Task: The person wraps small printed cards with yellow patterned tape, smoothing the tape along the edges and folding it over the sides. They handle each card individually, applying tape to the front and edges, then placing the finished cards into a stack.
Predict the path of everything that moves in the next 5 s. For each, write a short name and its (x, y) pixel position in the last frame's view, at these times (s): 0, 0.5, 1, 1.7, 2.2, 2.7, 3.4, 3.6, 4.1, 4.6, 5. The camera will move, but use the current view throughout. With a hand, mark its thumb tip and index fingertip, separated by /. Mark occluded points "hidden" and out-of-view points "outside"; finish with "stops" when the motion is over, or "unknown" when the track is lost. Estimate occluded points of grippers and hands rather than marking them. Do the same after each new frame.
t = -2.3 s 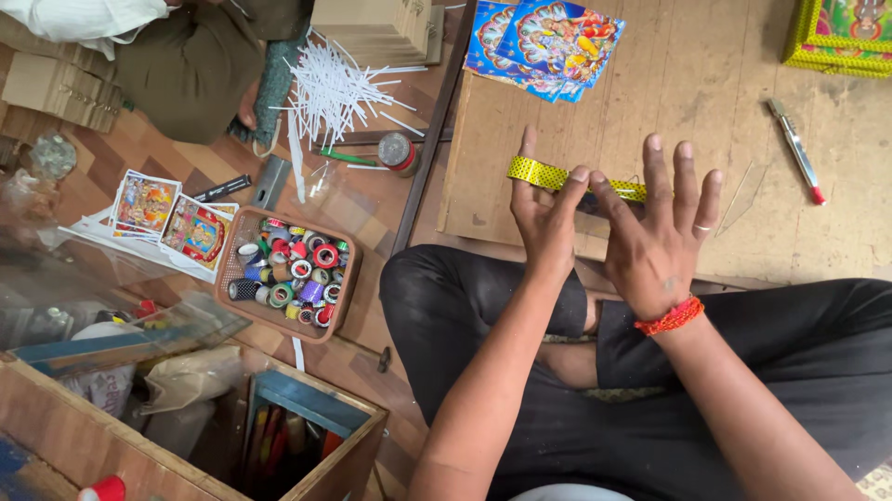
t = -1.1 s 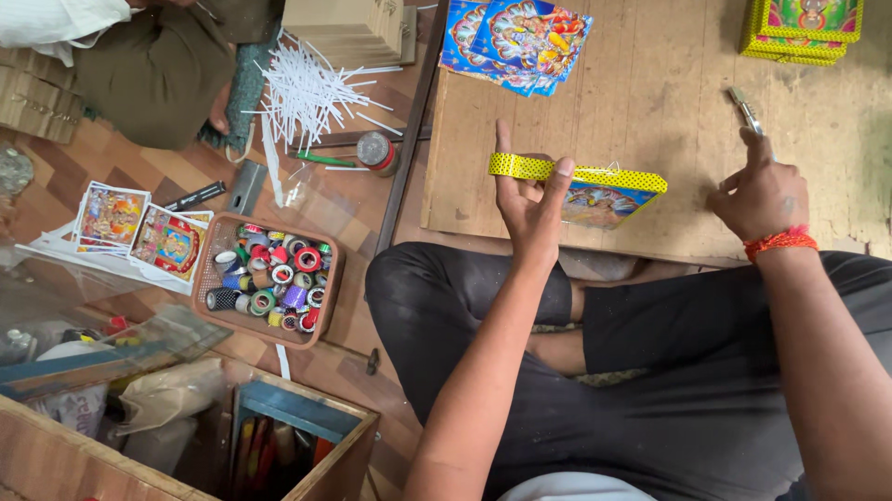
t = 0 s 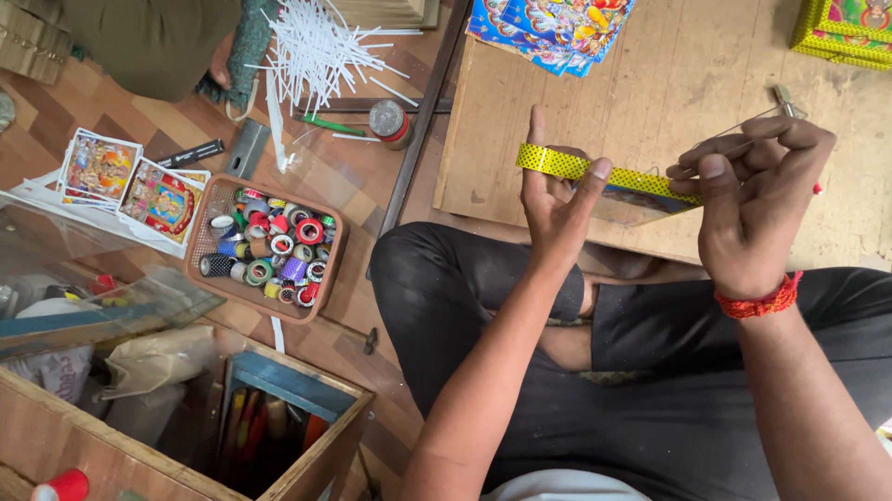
blue deity card with yellow taped edges: (634, 196) (632, 194) (626, 197) (628, 203) (612, 201) (621, 203) (601, 200) (596, 196) (615, 197) (627, 259) (590, 313)
yellow dotted tape roll: (534, 157) (534, 159) (534, 160) (528, 164) (521, 170) (520, 171) (530, 182) (533, 176) (536, 174) (542, 246) (523, 338)
thin clear glass shard: (732, 131) (727, 132) (689, 141) hidden hidden (668, 132) stops
left hand: (606, 166)/(536, 110) (606, 168)/(534, 112) (605, 169)/(537, 114) (598, 175)/(530, 118) (593, 180)/(525, 125) (590, 177)/(517, 126) (600, 203)/(526, 138) (605, 199)/(530, 131) (607, 196)/(536, 126) (635, 267)/(553, 182) (612, 353)/(544, 283)
right hand: (713, 155)/(752, 143) (703, 155)/(747, 150) (673, 163)/(709, 142) (733, 151)/(744, 114) (643, 216)/(651, 195) (646, 215)/(685, 201) (610, 210)/(605, 187) (611, 207)/(585, 174) (626, 200)/(643, 173) (667, 268)/(673, 237) (637, 363)/(656, 331)

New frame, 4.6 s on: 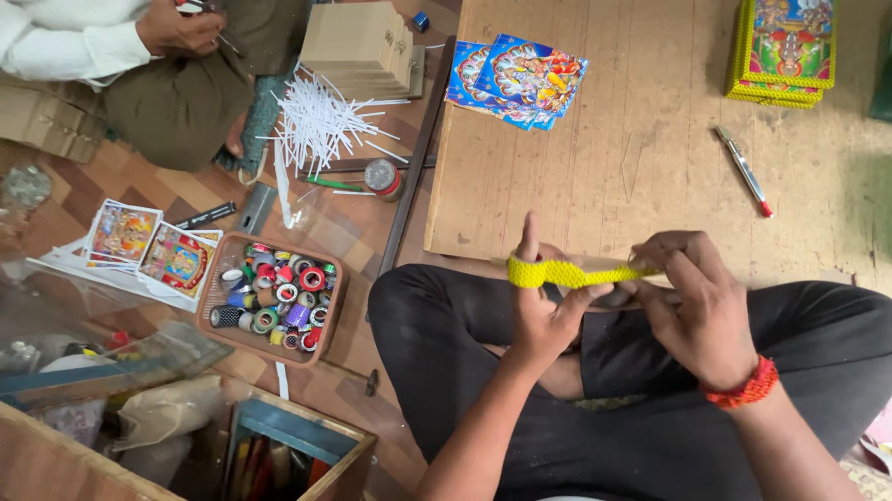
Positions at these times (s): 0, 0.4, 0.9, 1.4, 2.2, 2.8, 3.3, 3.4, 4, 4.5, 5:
blue deity card with yellow taped edges: (602, 278) (571, 328) (583, 344) (581, 368) (572, 309) (569, 300) (576, 302) (580, 304) stops
yellow dotted tape roll: (525, 271) (511, 354) (498, 368) (506, 434) (565, 268) (466, 232) (480, 238) (489, 239) stops
left hand: (611, 285)/(530, 214) (597, 366)/(522, 300) (600, 400)/(496, 307) (599, 461)/(567, 403) (600, 324)/(569, 251) (515, 247)/(474, 207) (529, 250)/(480, 205) (537, 253)/(487, 206) stops
right hand: (640, 284)/(640, 255) (621, 373)/(632, 340) (637, 385)/(658, 369) (655, 432)/(660, 412) (592, 329)/(599, 318) (599, 320)/(599, 298) (608, 325)/(609, 306) (615, 331)/(618, 313) (618, 335)/(628, 327) (656, 302)/(649, 292) (599, 301)/(588, 265)

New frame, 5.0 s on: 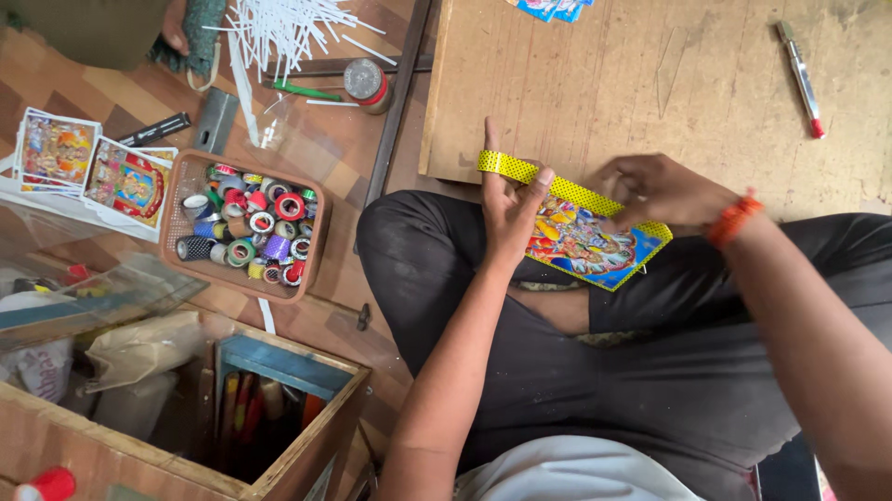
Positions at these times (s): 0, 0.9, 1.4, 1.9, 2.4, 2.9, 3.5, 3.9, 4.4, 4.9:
blue deity card with yellow taped edges: (590, 237) (577, 149) (606, 152) (589, 155) (596, 171) (580, 165) (602, 192) (609, 226) (615, 224) (619, 228)
yellow dotted tape roll: (492, 161) (471, 124) (470, 132) (473, 135) (474, 152) (467, 158) (495, 133) (664, 172) (551, 130) (554, 139)
left hand: (549, 173)/(486, 122) (553, 136)/(460, 81) (538, 128)/(467, 93) (540, 124)/(474, 92) (516, 155)/(472, 115) (529, 152)/(449, 123) (586, 145)/(496, 80) (723, 230)/(698, 118) (593, 145)/(565, 92) (608, 164)/(568, 96)
right hand: (606, 231)/(595, 192) (585, 139)/(593, 133) (564, 190)/(553, 129) (631, 187)/(643, 128) (539, 169)/(529, 148) (605, 177)/(595, 153) (652, 226)/(667, 209) (634, 247)/(641, 235) (638, 238)/(641, 217) (643, 242)/(647, 219)

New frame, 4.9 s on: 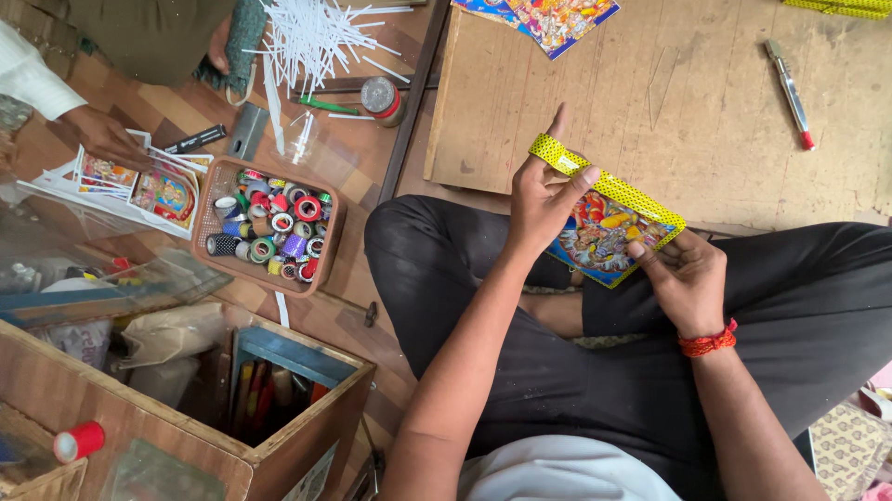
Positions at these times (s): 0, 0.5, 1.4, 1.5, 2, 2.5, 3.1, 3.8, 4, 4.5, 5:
blue deity card with yellow taped edges: (609, 232) (612, 234) (614, 233) (615, 234) (618, 237) (586, 230) (628, 246) (617, 268) (621, 268) (621, 268) (609, 265)
yellow dotted tape roll: (546, 147) (558, 157) (544, 161) (544, 161) (547, 159) (524, 188) (538, 188) (518, 221) stops
thin clear glass shard: (659, 86) (659, 86) (659, 86) (659, 86) (659, 86) hidden hidden hidden hidden (641, 122) (628, 172)
left hand: (596, 171)/(559, 109) (597, 174)/(575, 117) (594, 175)/(553, 118) (594, 175)/(555, 117) (600, 198)/(564, 124) (569, 192)/(518, 149) (602, 193)/(535, 142) (596, 246)/(515, 180) (602, 249)/(521, 178) (603, 251)/(518, 175) (605, 256)/(514, 168)
right hand: (634, 246)/(639, 225) (636, 249)/(641, 229) (678, 239)/(663, 192) (656, 228)/(644, 179) (629, 209)/(641, 214) (594, 241)/(584, 190) (729, 232)/(733, 211) (688, 108)/(722, 40) (659, 107)/(685, 72) (638, 119)/(637, 102) (599, 216)/(612, 200)

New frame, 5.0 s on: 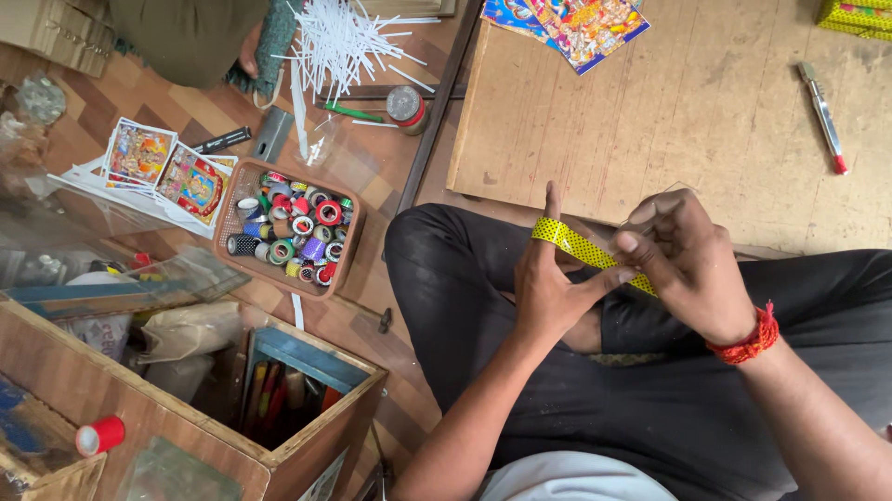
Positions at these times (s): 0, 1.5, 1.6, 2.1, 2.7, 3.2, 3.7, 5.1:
blue deity card with yellow taped edges: (637, 285) (645, 259) (628, 253) (625, 262) (620, 275) (644, 289) (591, 241) outside
yellow dotted tape roll: (549, 231) (548, 243) (552, 240) (557, 230) (547, 232) (549, 230) (494, 197) (501, 111)
thin clear glass shard: (666, 195) (689, 74) (689, 74) (689, 74) (689, 74) (689, 74) hidden hidden
left hand: (633, 275)/(543, 183) (637, 247)/(529, 201) (632, 248)/(535, 195) (609, 259)/(556, 186) (621, 260)/(544, 186) (620, 260)/(538, 183) (524, 199)/(509, 165) (465, 41)/outside
right hand: (628, 235)/(642, 220) (669, 250)/(687, 210) (639, 275)/(649, 236) (620, 269)/(616, 249) (628, 281)/(624, 252) (689, 312)/(699, 293) (623, 286)/(632, 269) (751, 196)/(757, 151)

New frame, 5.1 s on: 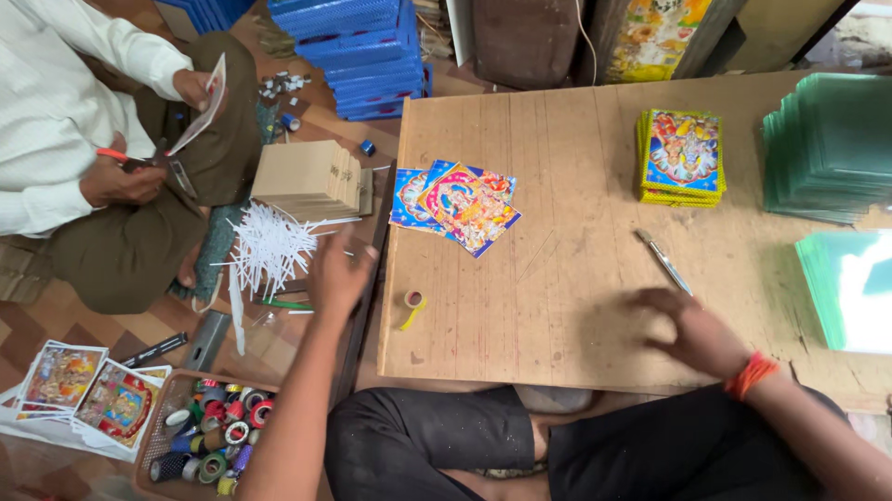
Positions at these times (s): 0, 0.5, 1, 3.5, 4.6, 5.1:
plain brown backing board: (295, 170) (294, 169) (280, 174) (510, 345) stops
pink and orange deity print: (468, 209) (468, 209) (468, 209) (443, 204) (440, 175) (456, 221)
left hand: (374, 248)/(350, 220) (342, 222)/(338, 184) (293, 195)/(283, 186) (442, 235)/(400, 197) (401, 210)/(404, 195) (415, 242)/(407, 220)
right hand: (640, 340)/(630, 302) (639, 350)/(627, 337) (579, 299)/(555, 270) unknown

